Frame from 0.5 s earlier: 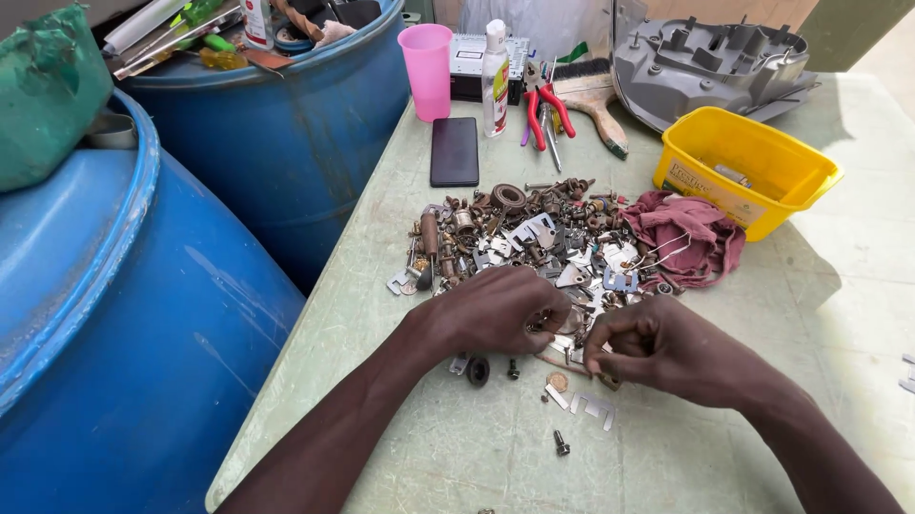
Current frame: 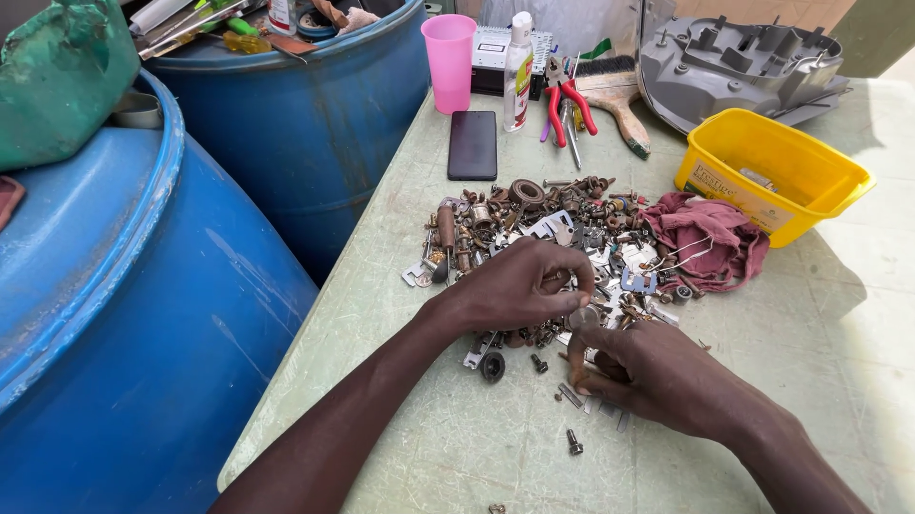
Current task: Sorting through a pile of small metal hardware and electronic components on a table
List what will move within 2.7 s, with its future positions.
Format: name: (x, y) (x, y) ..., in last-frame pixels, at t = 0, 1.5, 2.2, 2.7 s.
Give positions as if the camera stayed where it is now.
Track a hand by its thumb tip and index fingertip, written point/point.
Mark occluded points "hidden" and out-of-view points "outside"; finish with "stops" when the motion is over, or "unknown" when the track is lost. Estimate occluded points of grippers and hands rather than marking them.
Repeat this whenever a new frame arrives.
bunch of small screws: (560, 284) (549, 247) (432, 192) (459, 219)
left hand: (585, 300)/(583, 303) (568, 242)/(580, 197) (449, 177)/(461, 153) (473, 222)/(487, 209)
right hand: (579, 383)/(584, 379) (725, 154)/(722, 151) (652, 171)/(636, 155) (548, 239)/(526, 223)

